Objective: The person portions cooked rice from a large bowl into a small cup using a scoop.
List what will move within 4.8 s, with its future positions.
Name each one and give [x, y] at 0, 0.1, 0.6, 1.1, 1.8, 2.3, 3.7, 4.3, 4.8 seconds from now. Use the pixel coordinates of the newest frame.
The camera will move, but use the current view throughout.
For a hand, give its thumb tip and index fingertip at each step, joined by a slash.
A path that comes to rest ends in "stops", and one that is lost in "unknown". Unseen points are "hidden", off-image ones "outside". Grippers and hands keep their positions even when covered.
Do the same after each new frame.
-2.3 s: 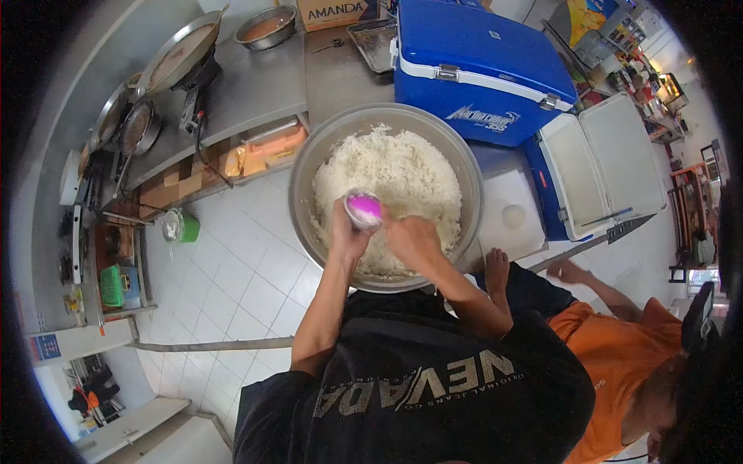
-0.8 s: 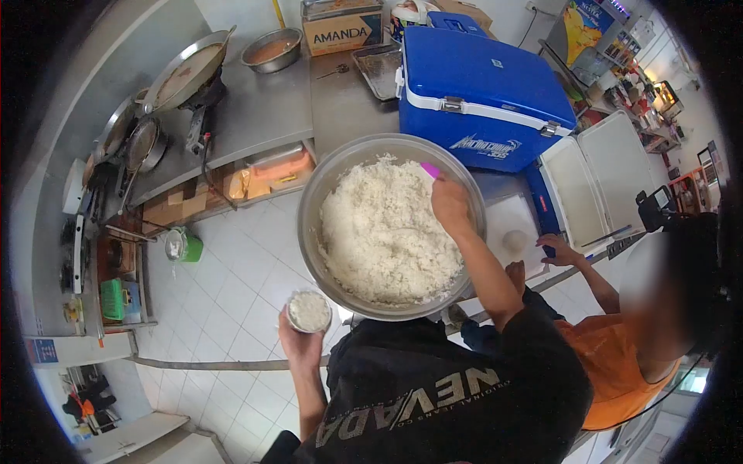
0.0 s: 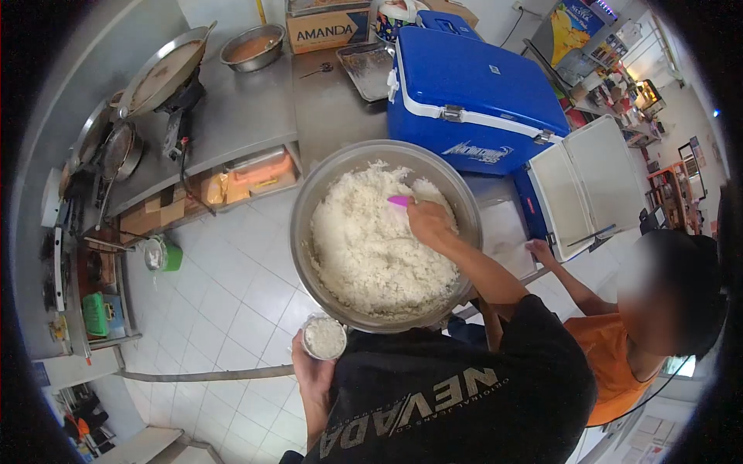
purple plastic rice scoop: [401, 201] [400, 178] [411, 199] hidden hidden [429, 202] [468, 345] [466, 354] [375, 269]
small white cup: [324, 339] [322, 338] [321, 342] [321, 344] [320, 345] [316, 345] [513, 246] [503, 335] [326, 341]
left hand: [301, 329]/[317, 318] [301, 328]/[317, 316] [297, 332]/[314, 319] [295, 333]/[311, 320] [293, 333]/[313, 319] [291, 337]/[308, 324] [512, 253]/[507, 236] [505, 340]/[499, 314] [301, 336]/[323, 325]
right hand: [413, 208]/[420, 211] [414, 192]/[417, 186] [423, 208]/[429, 205] [422, 196]/[424, 194] [433, 208]/[436, 205] [445, 224]/[445, 220] [473, 361]/[466, 358] [467, 369]/[463, 360] [396, 279]/[386, 267]

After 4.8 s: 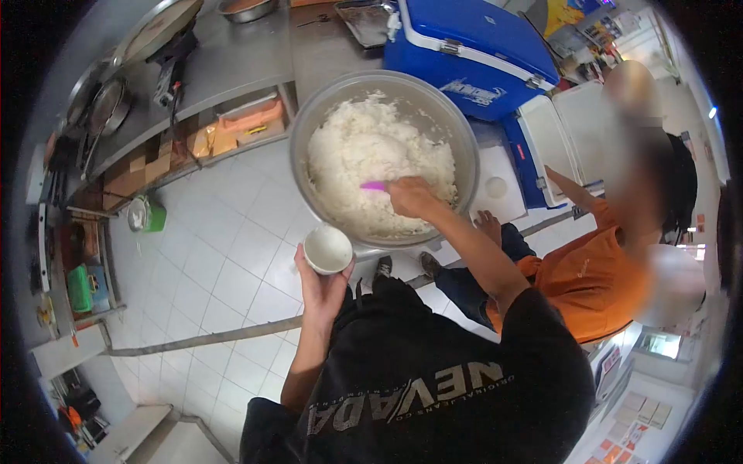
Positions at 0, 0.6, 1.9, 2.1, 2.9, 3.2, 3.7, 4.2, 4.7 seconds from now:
purple plastic rice scoop: [375, 186] [385, 211] [397, 178] [386, 146] [381, 223] [409, 183] [397, 143] [395, 161] [392, 185]
small white cup: [327, 249] [329, 249] [330, 210] [374, 158] [331, 161] [336, 173] [362, 167] [370, 175] [327, 176]
left hand: [300, 244]/[325, 232] [299, 251]/[319, 234] [301, 215]/[317, 199] [357, 156]/[372, 151] [308, 154]/[322, 143] [311, 164]/[327, 156] [340, 157]/[358, 149] [354, 158]/[373, 156] [304, 170]/[321, 159]
right hand: [396, 194]/[386, 184] [401, 208]/[404, 209] [419, 175]/[427, 173] [405, 167]/[400, 155] [401, 216]/[395, 219] [428, 180]/[414, 181] [423, 165]/[417, 146] [410, 182]/[406, 181] [403, 200]/[419, 164]

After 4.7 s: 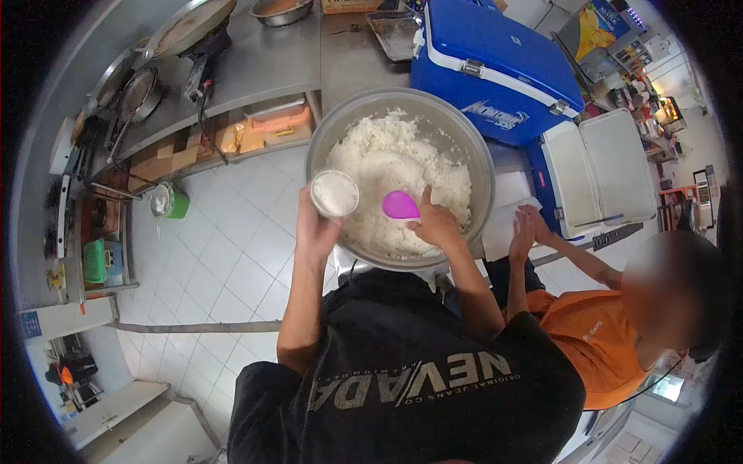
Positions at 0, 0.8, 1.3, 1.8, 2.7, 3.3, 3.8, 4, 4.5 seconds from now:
purple plastic rice scoop: [401, 206] [329, 260] [391, 166] [389, 209] [423, 224] [474, 312] [457, 306] [471, 315] [481, 231]
small white cup: [334, 194] [326, 231] [320, 257] [306, 271] [348, 258] [484, 264] [520, 212] [537, 211] [352, 223]
left hand: [313, 186]/[329, 176] [282, 239]/[302, 223] [288, 249]/[317, 236] [279, 268]/[293, 255] [322, 243]/[342, 236] [476, 239]/[493, 247] [520, 218]/[525, 201] [542, 217]/[545, 195] [326, 216]/[342, 199]
right hand: [409, 223]/[430, 187] [446, 394]/[415, 204] [392, 362]/[460, 144] [400, 232]/[403, 189] [421, 249]/[431, 222] [463, 334]/[477, 321] [452, 327]/[463, 316] [465, 334]/[474, 324] [451, 278]/[488, 249]

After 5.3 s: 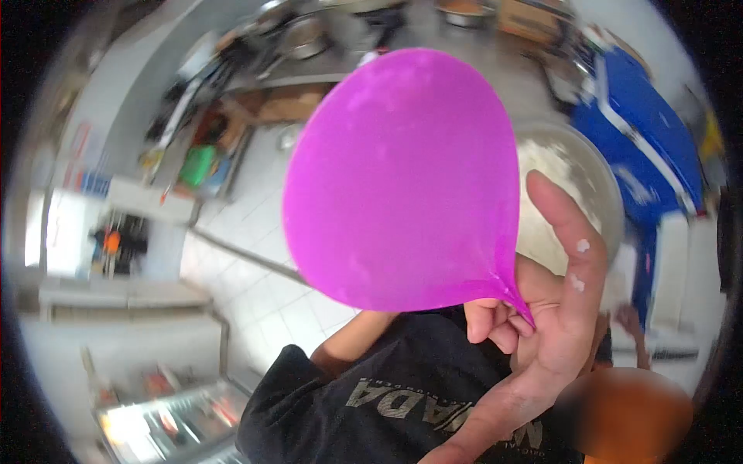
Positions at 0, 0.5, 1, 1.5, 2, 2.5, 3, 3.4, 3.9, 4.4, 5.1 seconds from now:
purple plastic rice scoop: [406, 186] [267, 345] outside outside [426, 209] [561, 236] [577, 209] [548, 210] [534, 222] [538, 245] [531, 256]
small white cup: [459, 259] [414, 282] [460, 259] [443, 267] [431, 260] [469, 242] [490, 249] [489, 256] stops
left hand: [410, 241]/[425, 229] [394, 267]/[404, 249] [432, 254]/[449, 243] [416, 266]/[434, 253] [403, 257]/[422, 246] [448, 232]/[466, 230] [475, 228]/[494, 232] [470, 234]/[490, 235] [465, 235]/[484, 235] [463, 237]/[483, 233] [461, 240]/[480, 235]
right hand: outside/[515, 179] [438, 440]/[326, 246] [596, 422]/outside outside [489, 210]/[462, 174] [577, 255]/[575, 248] [584, 230]/[585, 229] [560, 223]/[557, 221] [555, 233]/[552, 233] [551, 239]/[549, 246] [547, 257]/[544, 260]

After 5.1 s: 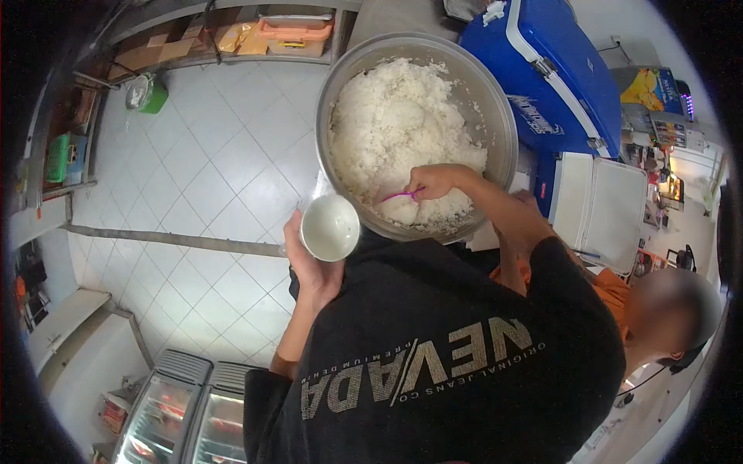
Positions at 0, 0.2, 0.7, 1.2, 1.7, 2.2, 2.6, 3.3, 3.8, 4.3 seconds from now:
purple plastic rice scoop: [397, 197] [408, 202] [396, 173] [411, 199] [431, 141] [461, 135] [449, 146] [441, 152] [454, 183] [434, 148]
small white cup: [330, 227] [328, 226] [326, 225] [324, 226] [411, 149] [418, 137] [427, 139] [400, 139] [396, 131] [405, 133]
left hand: [293, 214]/[319, 201] [291, 211]/[317, 199] [292, 209]/[321, 196] [291, 213]/[315, 199] [396, 131]/[413, 132] [407, 113]/[423, 119] [417, 119]/[436, 123] [395, 115]/[411, 121] [389, 104]/[412, 110] [402, 113]/[411, 112]
right hand: [418, 198]/[415, 201] [422, 200]/[424, 203] [432, 179]/[419, 167] [426, 195]/[424, 199] [439, 159]/[438, 153] [474, 162]/[468, 156] [448, 177]/[444, 161] [451, 201]/[451, 168] [458, 202]/[458, 193] [442, 177]/[434, 167]

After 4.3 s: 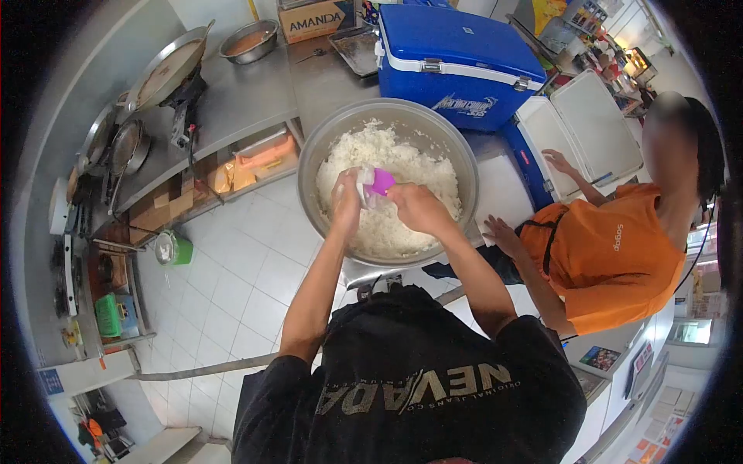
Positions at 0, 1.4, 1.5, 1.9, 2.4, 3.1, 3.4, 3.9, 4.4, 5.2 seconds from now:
purple plastic rice scoop: [380, 182] [470, 253] [476, 280] [490, 317] [471, 268] [376, 157] [365, 210] [382, 217] [398, 221] [393, 236]
small white cup: [363, 186] [420, 189] [470, 197] [506, 186] [470, 165] [294, 253] [299, 256] [304, 259] [307, 262] [317, 267]
left hand: [351, 173]/[360, 169] [400, 178]/[421, 169] [453, 182]/[471, 179] [515, 188]/[505, 174] [454, 144]/[475, 150] [269, 246]/[289, 236] [274, 251]/[294, 237] [278, 256]/[298, 240] [284, 263]/[297, 249] [294, 268]/[308, 252]
right hand: [397, 198]/[390, 195] [484, 271]/[489, 252] [487, 298]/[493, 282] [493, 330]/[500, 325] [486, 282]/[480, 285] [396, 163]/[393, 159] [381, 214]/[381, 214] [403, 216]/[395, 216] [412, 219]/[414, 218] [410, 230]/[410, 233]

